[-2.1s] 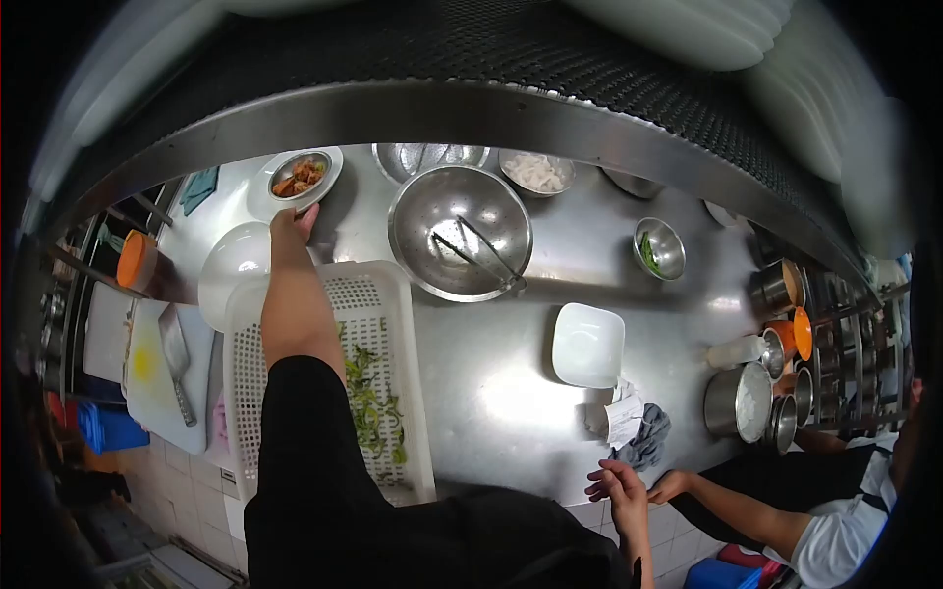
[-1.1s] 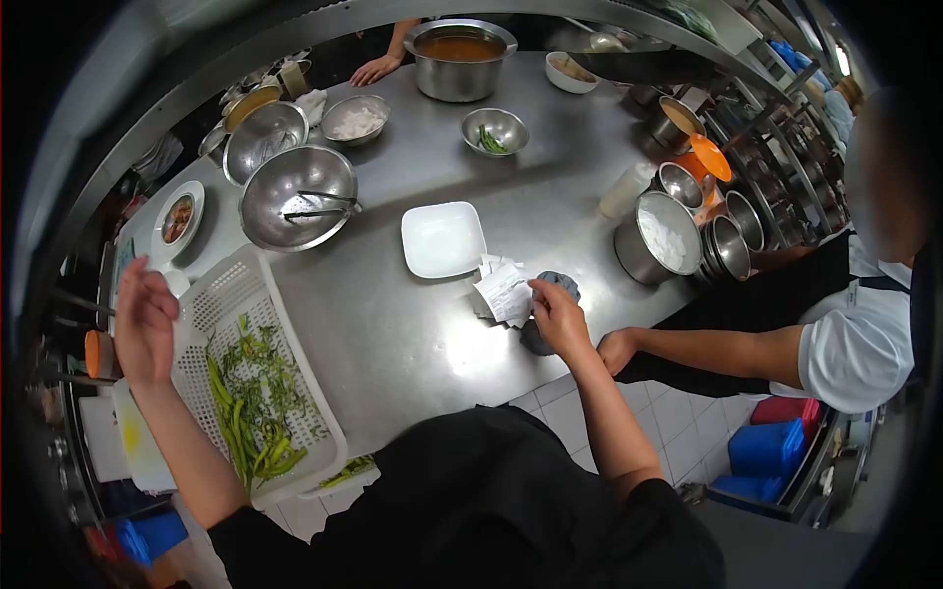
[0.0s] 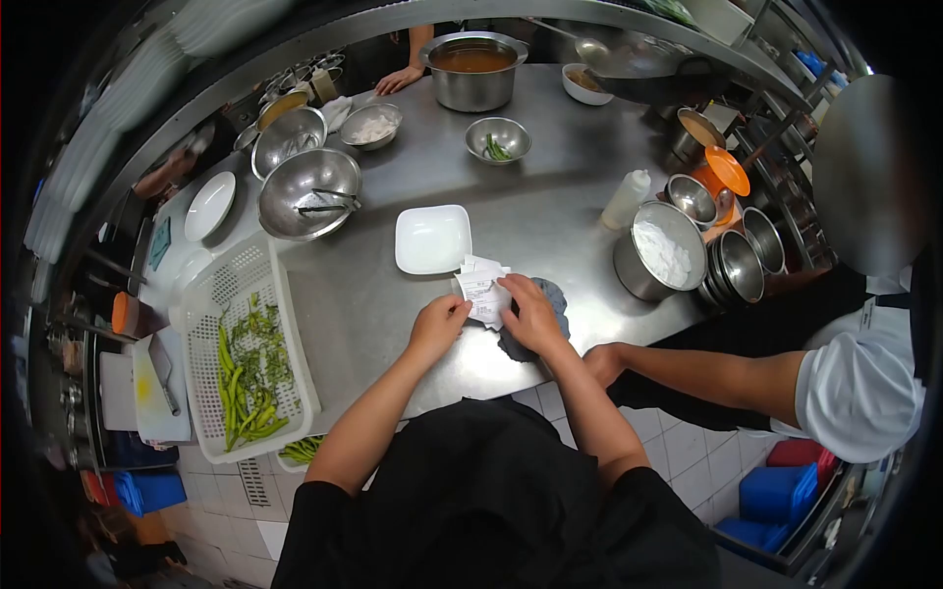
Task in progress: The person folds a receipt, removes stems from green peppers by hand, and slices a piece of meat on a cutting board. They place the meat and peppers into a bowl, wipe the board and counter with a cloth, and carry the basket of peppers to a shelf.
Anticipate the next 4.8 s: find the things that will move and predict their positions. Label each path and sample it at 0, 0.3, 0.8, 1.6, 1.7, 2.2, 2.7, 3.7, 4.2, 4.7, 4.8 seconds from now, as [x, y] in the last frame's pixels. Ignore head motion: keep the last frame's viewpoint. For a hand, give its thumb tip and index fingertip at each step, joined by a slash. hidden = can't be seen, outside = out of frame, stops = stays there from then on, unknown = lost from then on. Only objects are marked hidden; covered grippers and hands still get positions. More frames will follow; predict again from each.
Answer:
white paper receipt: [482, 292] [482, 296] [483, 297] [485, 293] [485, 293] [456, 324] [437, 344] stops
left hand: [471, 302]/[465, 306] [463, 281]/[466, 287] [467, 307]/[461, 306] [419, 304]/[425, 314] [418, 303]/[425, 314] [456, 312]/[451, 305] [415, 331]/[416, 325] stops
right hand: [506, 308]/[501, 281] [507, 291]/[500, 278] [508, 289]/[501, 278] [562, 121]/[573, 108] [544, 152]/[541, 145] [477, 322]/[470, 302] [461, 329]/[454, 317] stops

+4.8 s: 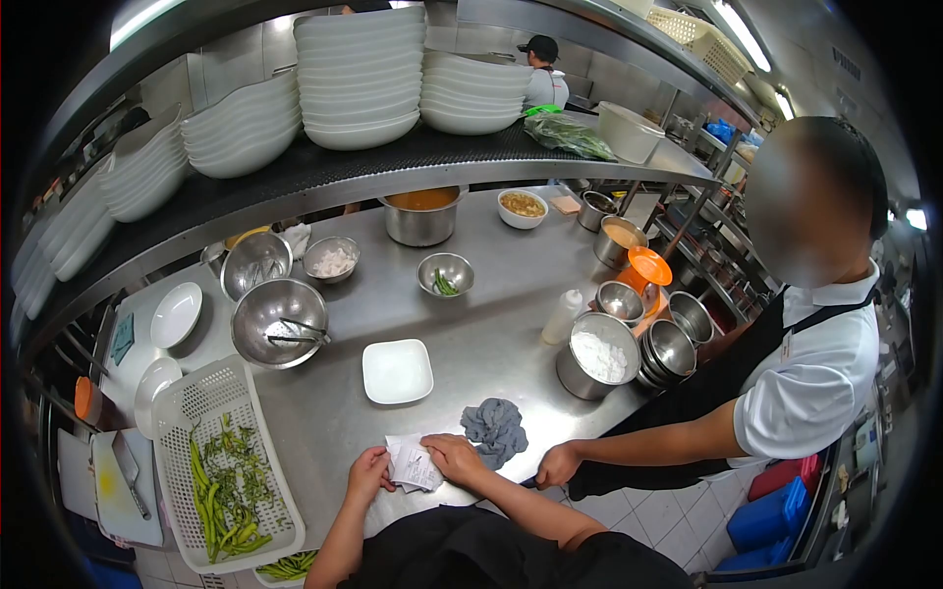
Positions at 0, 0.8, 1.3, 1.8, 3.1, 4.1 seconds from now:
small steel bowl: hidden hidden [192, 345] [192, 345] [192, 345] [181, 306]
left hand: [386, 452]/[387, 448] [385, 450]/[387, 446] [397, 450]/[385, 451] [410, 457]/[402, 452] unknown
right hand: [434, 447]/[426, 438] [450, 427]/[443, 420] [516, 445]/[499, 434] [415, 457]/[413, 453] [398, 472]/[397, 473] [424, 498]/[424, 505]

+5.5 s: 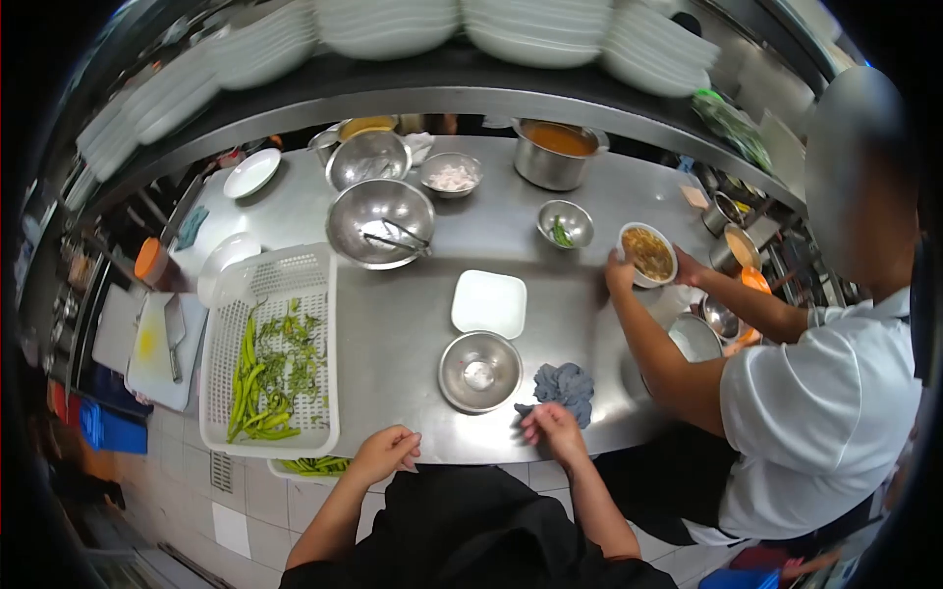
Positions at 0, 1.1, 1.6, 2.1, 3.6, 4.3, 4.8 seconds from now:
steel bowl with green vegetables: [564, 225] [362, 337] [170, 355] [193, 340] stops
bunch of green peppers: hidden hidden hidden hidden [244, 384] [203, 356] [197, 356]
left hand: [418, 432]/[418, 440] [290, 382]/[297, 384] [155, 370]/[159, 378] [227, 344]/[236, 338] [246, 393]/[256, 390] [215, 347]/[215, 352] [202, 348]/[212, 338]
right hand: [538, 404]/[531, 413] [377, 323]/[376, 326] [304, 374]/[300, 367] [280, 392]/[282, 387] [248, 372]/[253, 373] [311, 339]/[315, 336] [204, 327]/[212, 328]

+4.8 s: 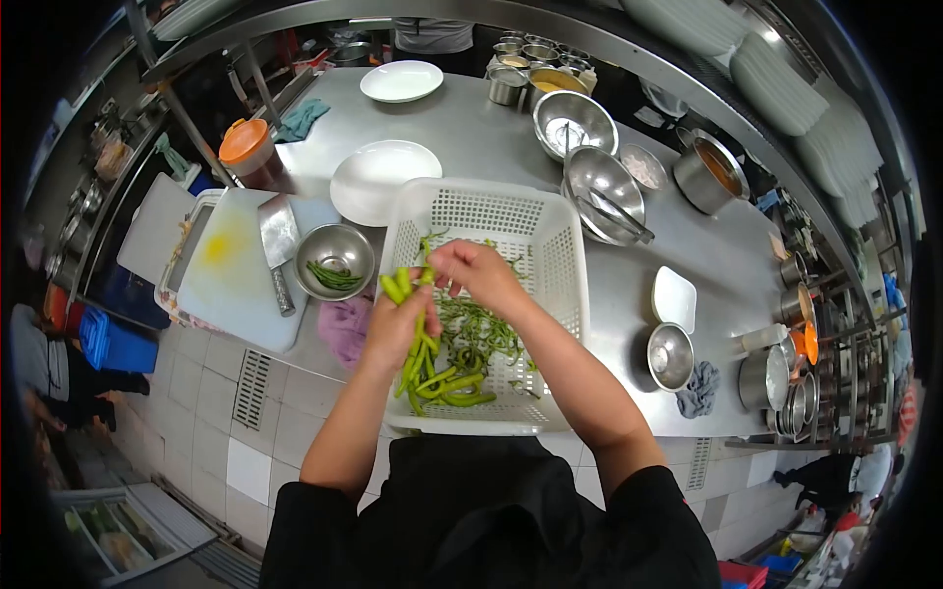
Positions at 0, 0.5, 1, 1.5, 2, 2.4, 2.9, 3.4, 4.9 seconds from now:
bunch of green peppers: [404, 294] [335, 310] [415, 306] [422, 330] [342, 315] [366, 319] [439, 311] [437, 323] [292, 330]
left hand: [430, 287]/[430, 274] [354, 298]/[355, 295] [443, 298]/[440, 289] [438, 338]/[439, 322] [367, 311]/[358, 294] [390, 311]/[385, 306] [463, 303]/[460, 300] [450, 322]/[447, 314] [304, 326]/[305, 311]
right hand: [436, 258]/[434, 260] [435, 250]/[449, 249] [475, 299]/[471, 304] [451, 303]/[458, 312] [432, 334]/[416, 323] [498, 324]/[499, 311] [474, 351]/[481, 332] [481, 356]/[476, 344] [564, 322]/[564, 304]

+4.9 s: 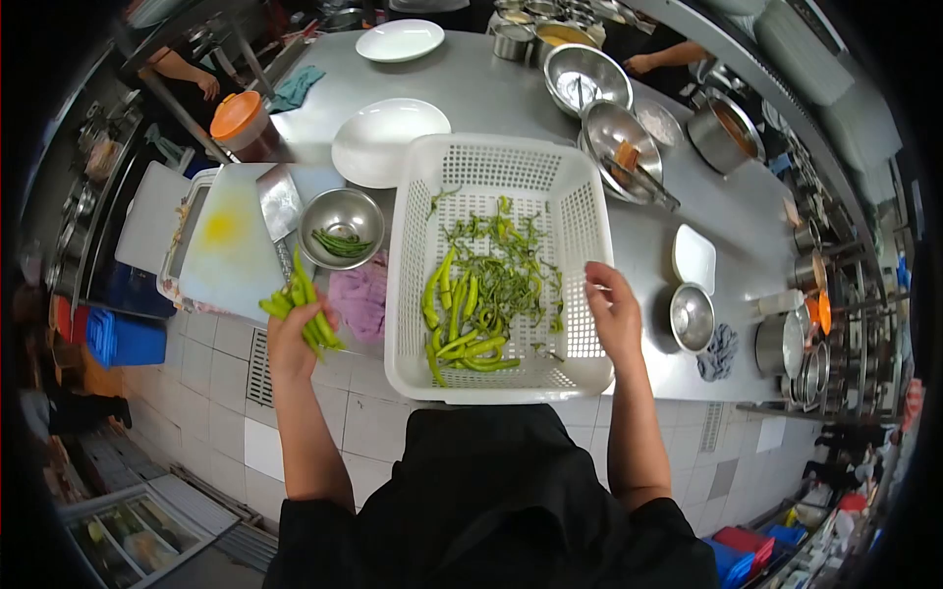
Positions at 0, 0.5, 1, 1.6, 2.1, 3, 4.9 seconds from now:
small steel bowl: [691, 318] [691, 318] [691, 318] [691, 318] [692, 319] [728, 456] hidden
bunch of green peppers: [301, 306] [434, 434] hidden hidden hidden hidden hidden
left hand: [313, 301]/[313, 284] [444, 432]/[444, 430] [455, 355]/[438, 338] [524, 453]/[509, 430] [474, 439]/[460, 433] [743, 384]/[749, 373] unknown
right hand: [592, 282]/[591, 264] [665, 354]/[663, 343] [640, 470]/[637, 466] [608, 481]/[605, 481] [707, 341]/[695, 344] [725, 474]/[723, 478] unknown

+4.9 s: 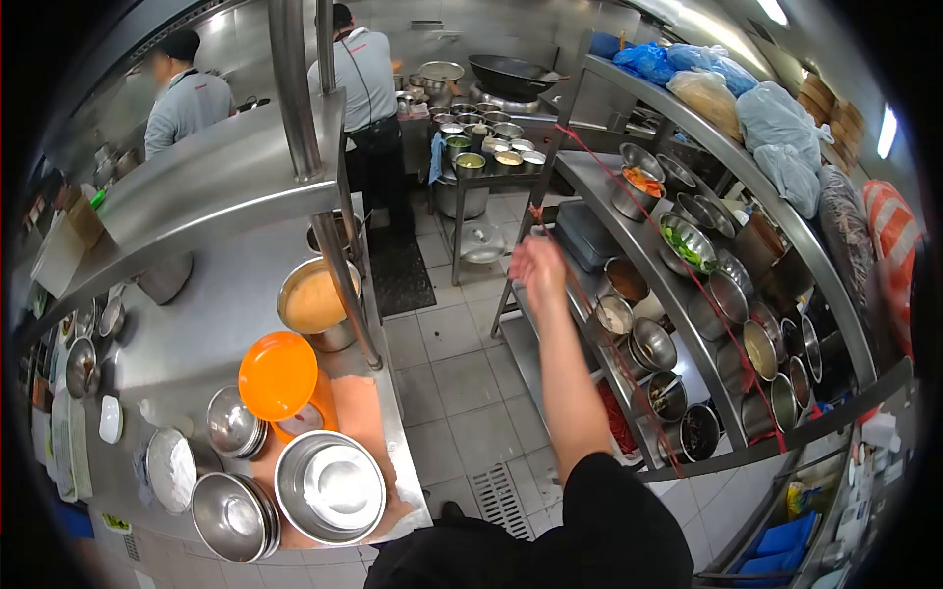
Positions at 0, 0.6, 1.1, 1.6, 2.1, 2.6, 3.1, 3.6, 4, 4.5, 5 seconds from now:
metal tongs: [76, 393] [76, 393] [76, 393] [76, 393] [86, 384] [48, 384] hidden hidden hidden hidden [83, 384]
piece of browned meat: [87, 367] [87, 367] [87, 367] [87, 367] [89, 370] [51, 371] hidden hidden hidden hidden hidden

